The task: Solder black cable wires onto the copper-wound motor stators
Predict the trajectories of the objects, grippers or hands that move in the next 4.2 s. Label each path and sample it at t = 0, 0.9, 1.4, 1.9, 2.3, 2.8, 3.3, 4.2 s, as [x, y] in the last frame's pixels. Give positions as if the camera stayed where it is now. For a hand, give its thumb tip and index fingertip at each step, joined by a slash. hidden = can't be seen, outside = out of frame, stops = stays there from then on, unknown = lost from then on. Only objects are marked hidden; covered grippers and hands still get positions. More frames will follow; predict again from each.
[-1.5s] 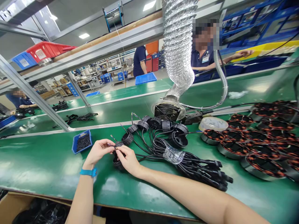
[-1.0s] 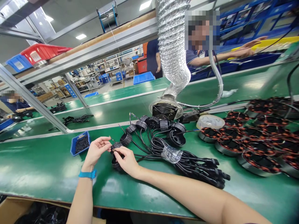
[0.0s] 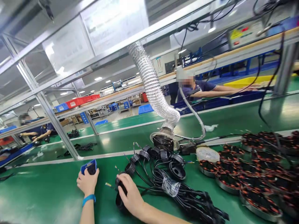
small blue parts bin: [89, 167] [125, 82] [132, 79] [133, 80] stops
bundle of black cables with round housings: [164, 180] hidden hidden hidden [159, 169] [153, 178] [153, 180] [148, 198]
clear plastic wrap: [171, 186] hidden hidden hidden hidden [170, 190] [169, 190] [154, 214]
left hand: [97, 168]/[87, 168] [129, 75]/[121, 79] [141, 69]/[128, 74] [140, 77]/[133, 77] [162, 180]/[162, 185] [176, 216]/[171, 208] [171, 206]/[167, 197] unknown

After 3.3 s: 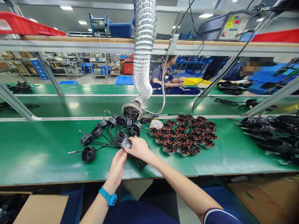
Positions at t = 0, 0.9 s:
bundle of black cables with round housings: [117, 138] [111, 150]
clear plastic wrap: [126, 143] [113, 158]
right hand: [126, 147]/[130, 143] [113, 163]/[115, 160]

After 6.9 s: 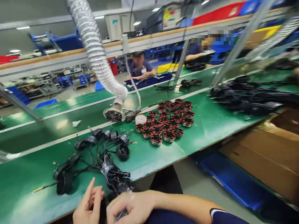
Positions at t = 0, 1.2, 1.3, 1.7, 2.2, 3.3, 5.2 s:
bundle of black cables with round housings: [100, 163] [96, 165] [96, 166] [99, 170] [101, 170] [2, 197] hidden
clear plastic wrap: [124, 208] [190, 133] [195, 135] [177, 138] [163, 140] [62, 200] hidden
left hand: [98, 192]/[93, 181] [124, 187]/[124, 179] [118, 189]/[120, 183] [94, 198]/[99, 197] [102, 181]/[97, 174] outside unknown
right hand: outside [176, 119]/[181, 129] [178, 120]/[184, 130] unknown

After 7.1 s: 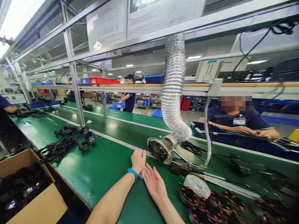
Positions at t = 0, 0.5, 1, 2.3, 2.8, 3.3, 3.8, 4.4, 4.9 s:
clear plastic wrap: [141, 176] hidden hidden [138, 135] hidden hidden hidden [89, 115] [89, 115]

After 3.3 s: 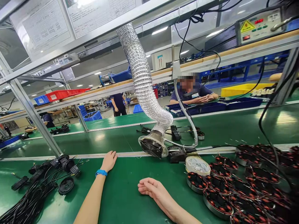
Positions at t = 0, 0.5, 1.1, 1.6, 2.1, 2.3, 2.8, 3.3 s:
left hand: [116, 155]/[116, 152] [117, 155]/[116, 152] [117, 155]/[116, 152] [117, 155]/[116, 152] [117, 155]/[116, 152] [117, 155]/[116, 152] [117, 155]/[116, 152] [119, 149]/[107, 139]
right hand: [144, 180]/[140, 184] [141, 185]/[139, 189] [140, 189]/[139, 192] [140, 190]/[139, 193] [139, 190]/[139, 194] [139, 191]/[139, 194] [139, 191]/[139, 194] [139, 191]/[137, 183]

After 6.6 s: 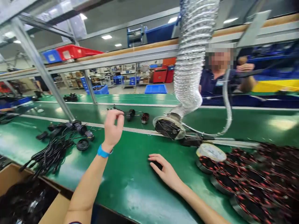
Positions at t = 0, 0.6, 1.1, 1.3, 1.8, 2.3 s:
bundle of black cables with round housings: [60, 144] [62, 144] [59, 146] [59, 146] [60, 145] [66, 141]

